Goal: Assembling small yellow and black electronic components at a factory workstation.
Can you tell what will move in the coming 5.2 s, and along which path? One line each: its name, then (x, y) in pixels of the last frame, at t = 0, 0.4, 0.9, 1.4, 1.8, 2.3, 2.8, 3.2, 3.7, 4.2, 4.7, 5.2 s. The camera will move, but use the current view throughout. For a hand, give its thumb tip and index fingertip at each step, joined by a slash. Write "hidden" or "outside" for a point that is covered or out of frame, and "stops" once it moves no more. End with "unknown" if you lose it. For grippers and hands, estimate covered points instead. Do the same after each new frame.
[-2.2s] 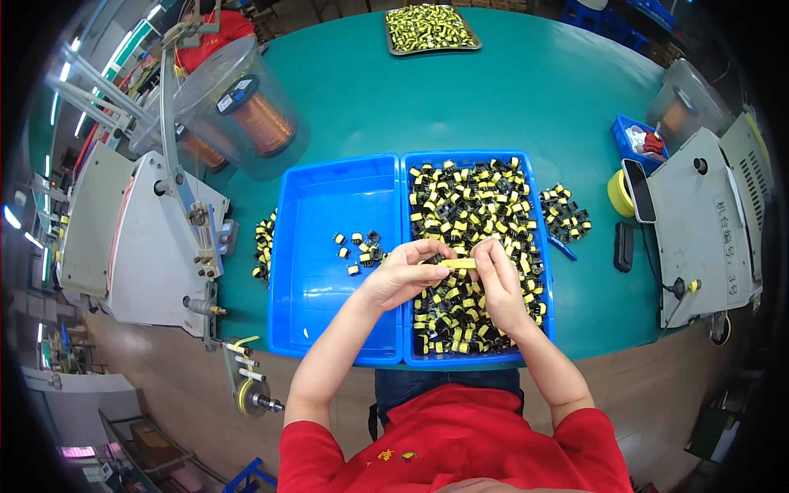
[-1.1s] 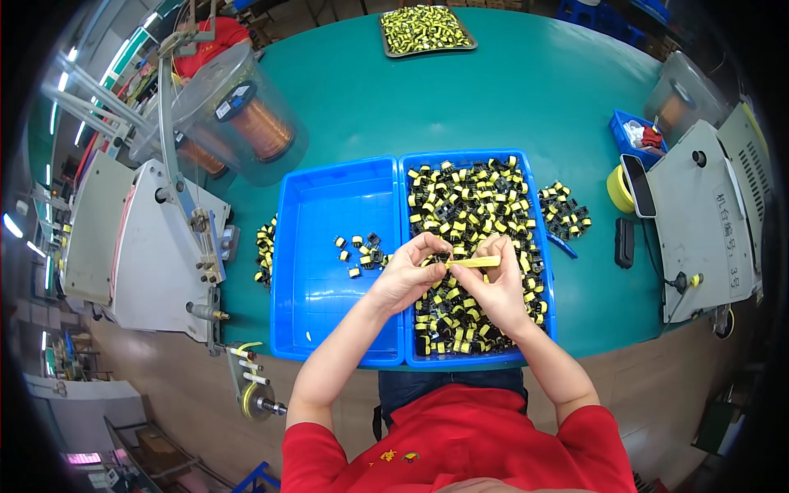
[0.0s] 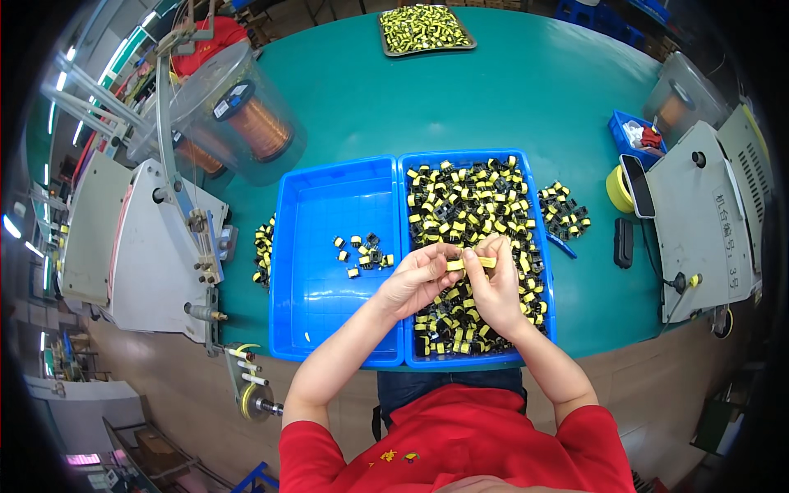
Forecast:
small black component with yellow tape: (452, 264) (453, 260) (452, 258) (454, 258) (454, 260) (453, 259) (449, 262) (451, 254) (450, 262) (440, 248) (436, 250) hidden
left hand: (440, 255)/(458, 248) (439, 250)/(460, 247) (440, 251)/(455, 240) (445, 258)/(460, 243) (446, 257)/(463, 243) (444, 252)/(460, 245) (435, 252)/(458, 252) (446, 254)/(460, 239) (446, 257)/(454, 240) (437, 246)/(448, 225) (429, 241)/(448, 228) (378, 235)/(373, 226)
right hand: (467, 253)/(485, 260) (466, 252)/(481, 260) (467, 250)/(483, 255) (466, 251)/(481, 255) (459, 253)/(476, 257) (477, 255)/(475, 265) (461, 263)/(466, 267) (461, 259)/(466, 260) (456, 263)/(463, 263) (488, 234)/(491, 237) (478, 245)/(479, 226) (475, 246)/(480, 230)

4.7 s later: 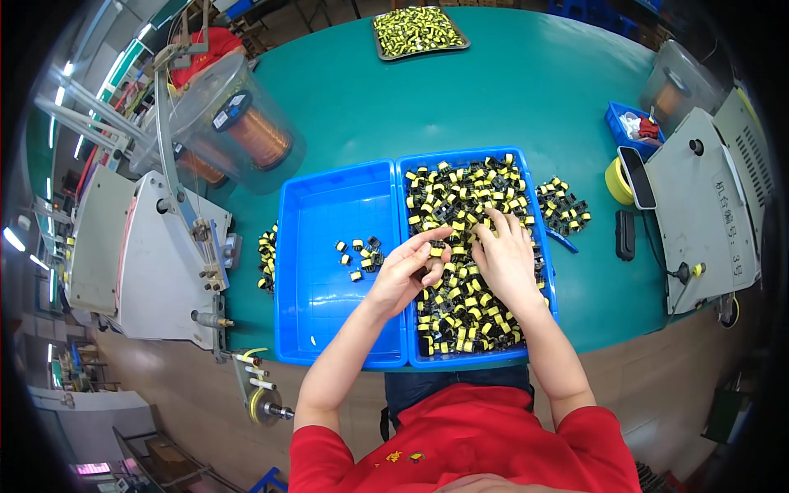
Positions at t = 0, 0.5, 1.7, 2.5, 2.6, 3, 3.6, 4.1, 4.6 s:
small black component with yellow tape: hidden hidden (437, 241) (424, 255) (421, 254) (428, 256) (433, 261) (430, 278) (431, 279)
small black component with yellow tape: hidden hidden (490, 234) (453, 253) (449, 253) (437, 241) (452, 253) (450, 259) (451, 261)
left hand: (428, 242)/(447, 229) (380, 238)/(375, 229) (424, 236)/(440, 222) (453, 267)/(452, 241) (451, 266)/(447, 242) (422, 237)/(443, 226) (443, 253)/(445, 247) (437, 253)/(455, 244) (438, 260)/(455, 245)
right hand: (478, 244)/(479, 225) (476, 245)/(480, 229) (487, 239)/(492, 223) (461, 260)/(452, 253) (465, 256)/(454, 244) (469, 253)/(466, 225) (458, 268)/(463, 247) (455, 271)/(456, 248) (457, 271)/(456, 250)

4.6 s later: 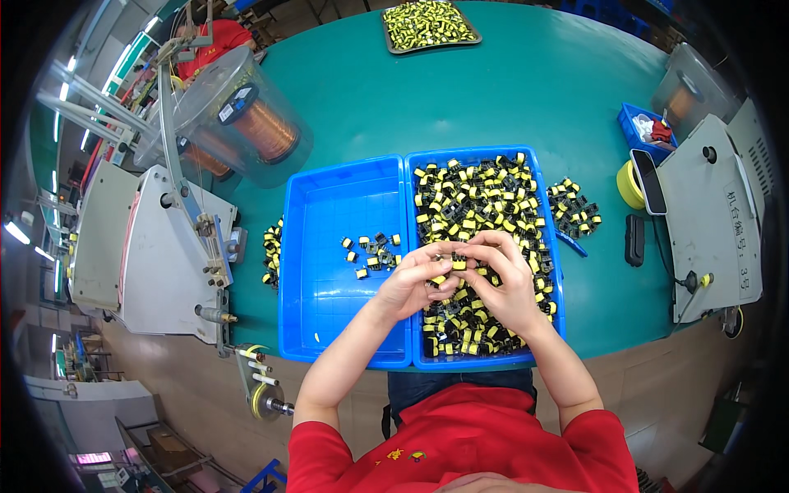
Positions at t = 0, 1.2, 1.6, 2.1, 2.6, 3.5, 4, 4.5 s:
small black component with yellow tape: (438, 280) (417, 253) hidden hidden hidden hidden hidden hidden
small black component with yellow tape: (459, 263) (480, 263) (477, 260) (469, 257) (474, 253) (469, 261) (467, 268) (460, 263)
left hand: (445, 261)/(463, 245) (438, 250)/(432, 229) (389, 231)/(384, 230) (462, 265)/(471, 239) (466, 260)/(477, 238) (461, 255)/(461, 243) (460, 268)/(461, 256) (447, 262)/(454, 245)
right hand: (464, 273)/(464, 252) (477, 262)/(479, 259) (477, 262)/(479, 259) (477, 262)/(480, 258) (478, 261)/(489, 262) (477, 255)/(481, 263) (478, 255)/(480, 267) (480, 262)/(487, 275)

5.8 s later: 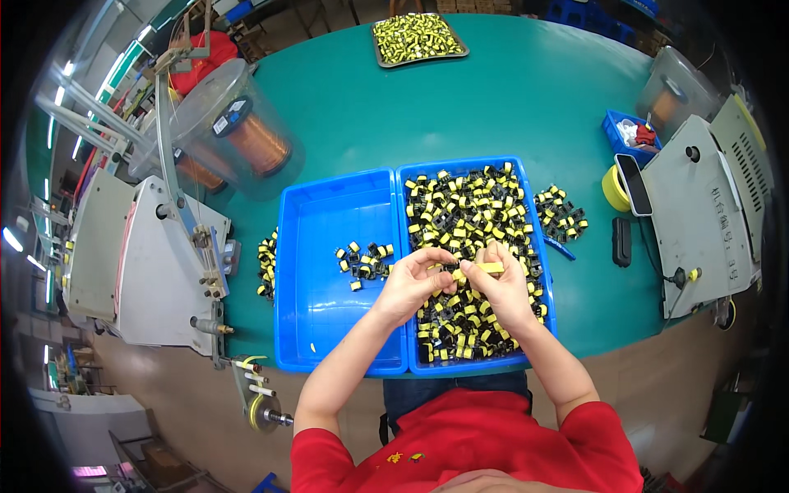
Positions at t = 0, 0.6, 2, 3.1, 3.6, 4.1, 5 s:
left hand: (449, 275)/(450, 257) (437, 269)/(457, 260) (437, 263)/(458, 256) (445, 267)/(459, 251) (446, 269)/(459, 255) (449, 269)/(459, 249) (437, 263)/(458, 260)
right hand: (465, 264)/(492, 270) (462, 265)/(486, 271) (460, 266)/(480, 277) (463, 266)/(480, 274) (462, 272)/(479, 277) (458, 267)/(472, 273) (461, 274)/(467, 279)

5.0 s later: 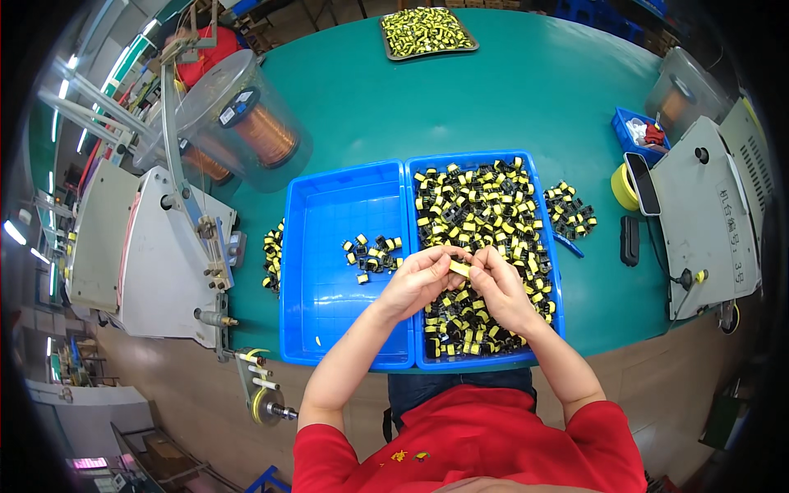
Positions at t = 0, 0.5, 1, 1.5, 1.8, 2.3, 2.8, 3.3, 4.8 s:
small black component with yellow tape: (456, 265) (458, 260) (459, 263) (443, 250) (371, 223) hidden hidden hidden hidden
small black component with yellow tape: hidden hidden hidden hidden hidden hidden (444, 249) (444, 247) (447, 265)
left hand: (446, 257)/(467, 254) (449, 256)/(464, 246) (454, 261)/(462, 247) (441, 250)/(450, 229) (379, 226)/(377, 212) (455, 278)/(457, 262) (438, 249)/(446, 236) (432, 244)/(449, 228) (455, 282)/(457, 265)
right hand: (470, 268)/(476, 274) (468, 265)/(472, 267) (467, 269)/(471, 268) (497, 236)/(501, 238) (476, 258)/(482, 235) (474, 262)/(478, 244) (477, 265)/(484, 251) (477, 270)/(472, 249) (476, 275)/(480, 264)

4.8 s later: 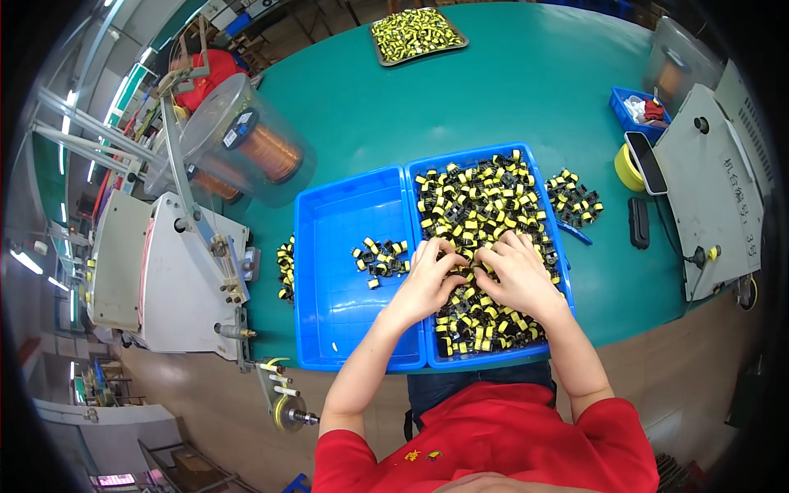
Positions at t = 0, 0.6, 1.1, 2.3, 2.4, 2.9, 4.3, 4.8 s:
small black component with yellow tape: (454, 264) (441, 254) (442, 250) (444, 256) (450, 254) (426, 241) (445, 250) (445, 247)
small black component with yellow tape: hidden hidden (478, 258) (499, 248) (502, 248) (538, 214) hidden hidden
left hand: (463, 280)/(464, 263) (429, 251)/(449, 231) (430, 246)/(448, 229) (433, 252)/(454, 240) (436, 248)/(453, 237) (423, 239)/(426, 224) (436, 253)/(442, 233) (445, 257)/(444, 236)
right hand: (483, 271)/(486, 260) (473, 276)/(479, 263) (474, 267)/(480, 256) (482, 258)/(485, 238) (480, 259)/(487, 239) (538, 223)/(539, 214) (585, 259)/(590, 242) (476, 253)/(477, 239)

